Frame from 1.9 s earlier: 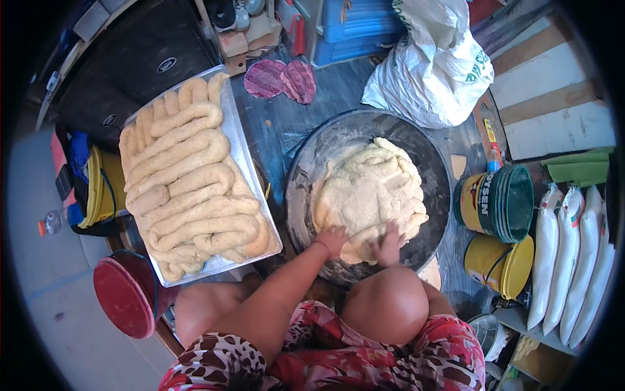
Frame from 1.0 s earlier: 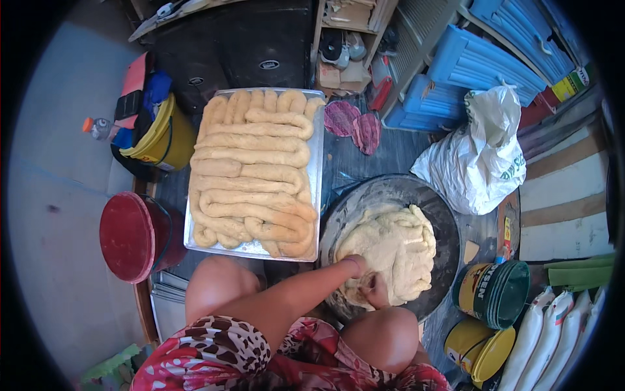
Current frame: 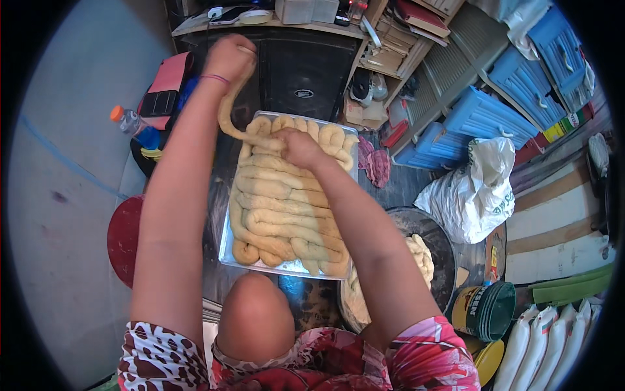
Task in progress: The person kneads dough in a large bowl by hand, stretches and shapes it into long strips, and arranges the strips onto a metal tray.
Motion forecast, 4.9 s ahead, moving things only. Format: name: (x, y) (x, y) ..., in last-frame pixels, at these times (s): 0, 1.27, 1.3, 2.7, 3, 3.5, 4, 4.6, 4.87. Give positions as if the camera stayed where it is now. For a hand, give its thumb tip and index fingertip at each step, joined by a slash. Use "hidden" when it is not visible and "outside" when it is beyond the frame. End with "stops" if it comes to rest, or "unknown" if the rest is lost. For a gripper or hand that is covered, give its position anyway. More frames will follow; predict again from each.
long dough strip: (239, 134) (289, 127) stops
long dough strip: hidden hidden hidden (383, 288) (399, 283) (390, 284) (395, 271) (380, 282) (380, 300)
left hand: (250, 57)/(254, 48) (375, 171)/(378, 150) (385, 184)/(388, 164) (382, 292)/(385, 276) (409, 288)/(409, 287) (389, 254)/(388, 257) (385, 255)/(381, 249) (368, 294)/(376, 278) (356, 292)/(364, 281)
right hand: (285, 150)/(278, 129) (384, 233)/(382, 218) (392, 238)/(391, 225) (391, 290)/(392, 281) (399, 296)/(416, 277) (409, 311)/(410, 306) (414, 297)/(420, 283) (384, 319)/(387, 309) (404, 302)/(417, 291)

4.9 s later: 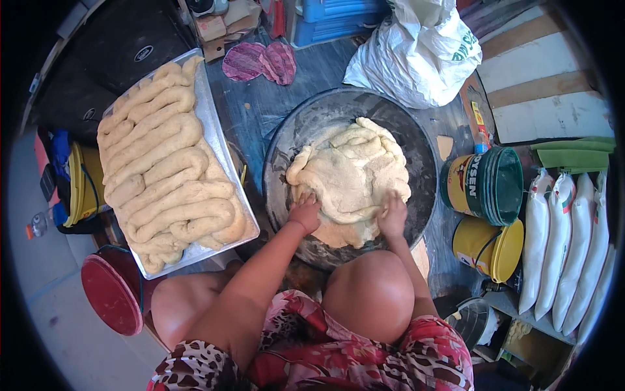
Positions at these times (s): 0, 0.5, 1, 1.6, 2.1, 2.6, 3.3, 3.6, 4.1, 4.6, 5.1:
long dough strip: (347, 216) (337, 194) (344, 188) (340, 214) (335, 230) (367, 219) (170, 220) (48, 207) (108, 223) (122, 221) (166, 193)
left hand: (315, 219)/(319, 201) (313, 210)/(313, 193) (312, 211)/(313, 200) (305, 207)/(311, 192) (311, 225)/(314, 216) (358, 236)/(361, 219) (23, 213)/(26, 201) unknown
right hand: (379, 207)/(389, 188) (363, 214)/(362, 198) (391, 204)/(404, 183) (335, 240)/(329, 229) (352, 236)/(339, 223) (388, 215)/(380, 205) (336, 168)/(333, 160) (234, 50)/(237, 30) (176, 128)/(167, 118) (157, 103)/(163, 66) (202, 234)/(197, 212)

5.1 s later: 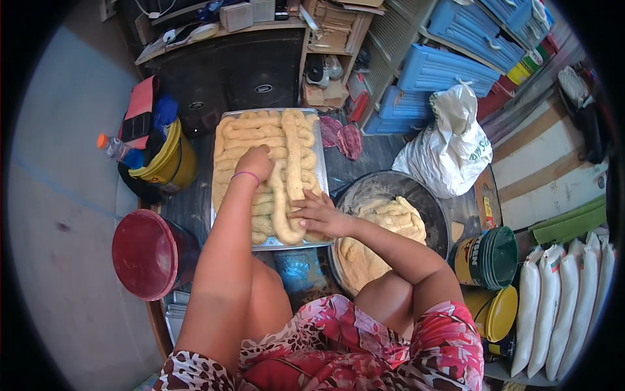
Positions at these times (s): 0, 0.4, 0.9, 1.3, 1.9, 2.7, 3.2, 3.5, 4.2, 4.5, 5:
long dough strip: hidden hidden hidden (414, 261) (413, 262) (438, 250) (370, 211) (424, 206) (376, 278) (371, 278) (379, 266)
left hand: (274, 161)/(273, 147) (279, 152)/(273, 142) (298, 161)/(280, 141) (362, 205)/(353, 178) (402, 234)/(395, 213) (448, 250)/(449, 230) (414, 155)/(411, 150) (410, 195)/(406, 181) (365, 271)/(366, 259) (353, 286)/(355, 272) (355, 267)/(357, 258)
right hand: (302, 224)/(294, 213) (303, 235)/(294, 213) (385, 189)/(391, 169) (395, 254)/(408, 246) (413, 266)/(413, 265) (450, 241)/(453, 225) (404, 254)/(410, 245) (458, 240)/(463, 236) (408, 259)/(420, 251) (401, 274)/(406, 268) (372, 277)/(373, 260)

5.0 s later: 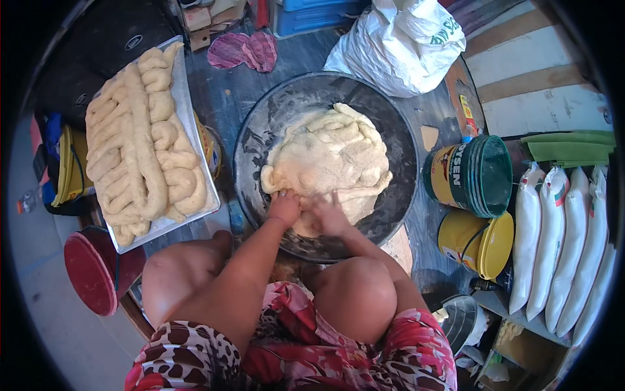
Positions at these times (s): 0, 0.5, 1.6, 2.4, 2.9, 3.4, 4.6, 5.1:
long dough strip: (327, 198) (320, 224) (321, 221) (365, 206) (203, 101) (66, 150) (87, 221) (95, 227)
left hand: (297, 206)/(298, 194) (280, 191)/(283, 177) (293, 216)/(293, 205) (388, 185)/(383, 186) unknown
right hand: (321, 216)/(317, 194) (340, 225)/(329, 213) (336, 225)/(335, 207) (329, 219)/(334, 210) (349, 205)/(350, 198) (89, 71)/outside (112, 112)/(105, 104) (136, 163)/(123, 160)

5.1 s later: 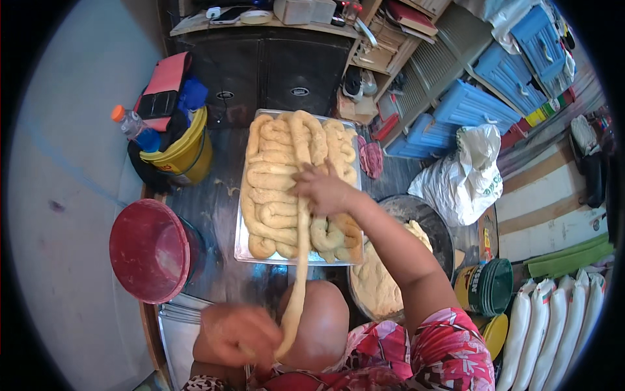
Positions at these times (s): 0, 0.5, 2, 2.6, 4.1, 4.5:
long dough strip: (303, 230) (307, 180) stops
long dough strip: hidden hidden hidden (425, 249) (442, 253) (384, 284)
left hand: (256, 352)/(267, 353) (304, 186)/(289, 162) (426, 241)/(419, 222) (385, 268)/(380, 261) (418, 271)/(412, 272) (359, 290)/(354, 280)
right hand: (316, 201)/(300, 191) (318, 248)/(307, 228) (396, 265)/(405, 267) (423, 251)/(436, 251) (486, 252)/(486, 244) (391, 311)/(402, 301)

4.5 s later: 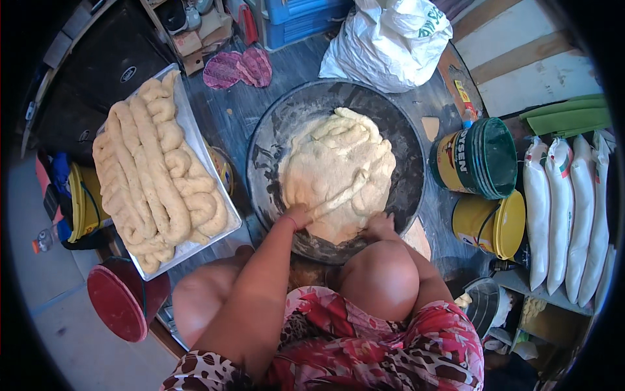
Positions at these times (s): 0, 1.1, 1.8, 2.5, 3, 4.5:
long dough strip: (340, 199) (333, 205) (332, 224) (337, 214) (374, 156) (85, 157)
left hand: (311, 221)/(305, 209) (306, 220)/(308, 217) (316, 229)/(312, 211) (325, 226)/(322, 207) (342, 192)/(339, 172) (118, 133)/(107, 117)
right hand: (363, 228)/(374, 210) (333, 242)/(325, 235) (340, 214)/(328, 197) (349, 217)/(348, 206) (447, 158)/(439, 72) (252, 217)/(236, 186)

